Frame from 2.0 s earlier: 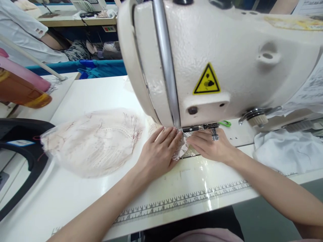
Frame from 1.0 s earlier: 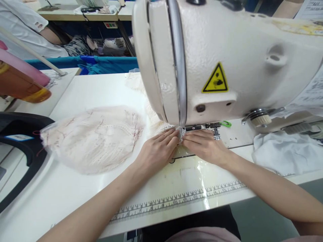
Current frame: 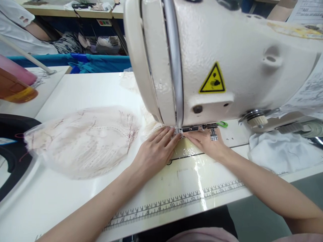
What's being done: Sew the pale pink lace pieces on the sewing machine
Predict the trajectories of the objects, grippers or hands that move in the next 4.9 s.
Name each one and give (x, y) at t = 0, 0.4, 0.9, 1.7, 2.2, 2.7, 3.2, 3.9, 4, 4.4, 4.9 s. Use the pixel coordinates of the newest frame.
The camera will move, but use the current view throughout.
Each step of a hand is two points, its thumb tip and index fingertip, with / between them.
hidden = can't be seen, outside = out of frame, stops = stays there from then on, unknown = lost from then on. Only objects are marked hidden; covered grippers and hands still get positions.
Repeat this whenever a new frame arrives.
pale pink lace piece: (156, 126) (155, 125) (154, 123) (153, 122) (151, 119) (151, 120) (158, 128) stops
pale pink lace piece: (85, 143) (85, 143) (85, 143) (85, 143) (85, 143) (85, 143) (91, 136) (24, 169) (2, 181) (180, 169) (179, 164)
left hand: (175, 145)/(180, 134) (174, 145)/(179, 132) (175, 143)/(179, 131) (175, 143)/(178, 131) (175, 143)/(178, 130) (167, 140)/(168, 132) (115, 151)/(120, 153) unknown
right hand: (190, 134)/(180, 132) (188, 132)/(184, 129) (185, 140)/(184, 135) (185, 140)/(182, 132) (188, 137)/(186, 131) (191, 136)/(191, 132) (192, 137)/(193, 139) (193, 136)/(196, 140) (193, 135)/(195, 139) (199, 129)/(193, 130) (194, 133)/(187, 132)

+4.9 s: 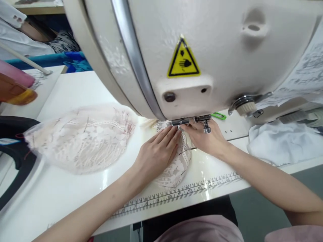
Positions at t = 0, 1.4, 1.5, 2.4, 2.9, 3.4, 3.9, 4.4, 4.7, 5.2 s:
pale pink lace piece: (174, 158) (171, 154) (172, 153) (170, 140) (171, 141) (169, 140) (170, 140) (170, 139) (171, 138) (163, 135)
left hand: (179, 146)/(181, 131) (178, 143)/(181, 134) (179, 148)/(181, 142) (176, 149)/(168, 154) (171, 149)/(175, 150) (169, 148)/(173, 149) (169, 152)/(177, 143) (172, 152)/(179, 141) (173, 151)/(180, 141) (165, 148)/(170, 143)
right hand: (189, 127)/(183, 127) (192, 129)/(181, 131) (193, 132)/(183, 136) (185, 141)/(185, 144) (191, 142)/(180, 144) (188, 144)/(180, 146) (183, 146)/(179, 145) (183, 144)/(180, 141) (185, 137)/(182, 137) (179, 145)/(173, 148)

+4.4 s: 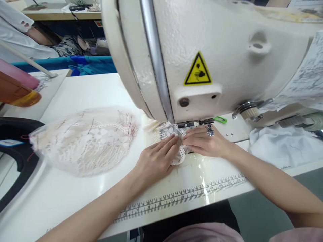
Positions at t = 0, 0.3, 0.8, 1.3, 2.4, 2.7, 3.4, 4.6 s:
pale pink lace piece: (174, 141) (175, 140) (168, 137) (168, 137) (165, 133) (164, 132) (162, 129) (160, 129)
left hand: (176, 154)/(182, 144) (177, 153)/(184, 143) (169, 150)/(174, 145) (165, 148)/(172, 142) (176, 148)/(182, 134) (178, 146)/(182, 132) (171, 146)/(177, 135) (172, 147)/(178, 134)
right hand: (187, 146)/(184, 143) (189, 140)/(186, 139) (182, 147)/(177, 150) (183, 144)/(176, 147) (189, 136)/(186, 135) (190, 134)/(186, 133) (182, 141)/(178, 145) (186, 140)/(180, 144)

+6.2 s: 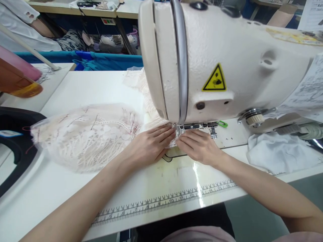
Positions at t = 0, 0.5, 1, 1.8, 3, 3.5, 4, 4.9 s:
pale pink lace piece: (159, 124) (157, 122) (156, 120) (156, 120) (156, 121) (154, 120) (154, 119) (168, 123)
left hand: (170, 145)/(178, 137) (172, 143)/(179, 136) (174, 144)/(180, 134) (176, 143)/(183, 133) (173, 141)/(179, 133) (171, 140)/(178, 132) (174, 140)/(176, 131) (166, 109)/(170, 102)
right hand: (185, 141)/(179, 144) (184, 140)/(178, 142) (187, 139)/(180, 141) (193, 134)/(185, 135) (183, 143)/(181, 134) (182, 142)/(180, 133) (182, 142)/(181, 133) (191, 136)/(190, 132)

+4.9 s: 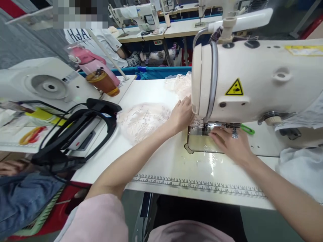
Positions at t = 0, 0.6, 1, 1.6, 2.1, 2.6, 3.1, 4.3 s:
pale pink lace piece: (143, 121) (188, 150) (204, 157) (198, 148) (198, 147) (198, 148) (195, 143) (199, 138)
left hand: (194, 109)/(198, 104) (194, 178)/(204, 167) (208, 155)/(212, 144) (203, 141)/(206, 131) (203, 141)/(207, 130) (202, 140)/(206, 130) (184, 170)/(192, 166) (195, 140)/(205, 133)
right hand: (213, 134)/(212, 131) (212, 134)/(210, 133) (219, 136)/(209, 139) (216, 135)/(208, 136) (215, 135)/(207, 134) (214, 134)/(207, 135) (220, 136)/(210, 138) (211, 138)/(204, 143)

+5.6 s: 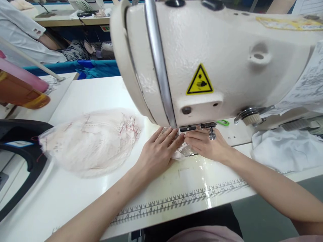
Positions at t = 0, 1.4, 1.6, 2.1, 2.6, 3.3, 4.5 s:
pale pink lace piece: (177, 147) (171, 139) (172, 139) (174, 139) (173, 137) (170, 134) (169, 136)
left hand: (174, 150)/(183, 136) (169, 148)/(178, 134) (172, 149)/(178, 134) (176, 148)/(180, 135) (176, 147)/(181, 133) (173, 146)/(178, 142) (177, 154)/(183, 142)
right hand: (194, 138)/(190, 142) (187, 141)/(180, 144) (189, 140)/(183, 143) (190, 137)/(185, 139) (192, 136)/(185, 137) (192, 137)/(183, 138) (185, 153)/(181, 156)

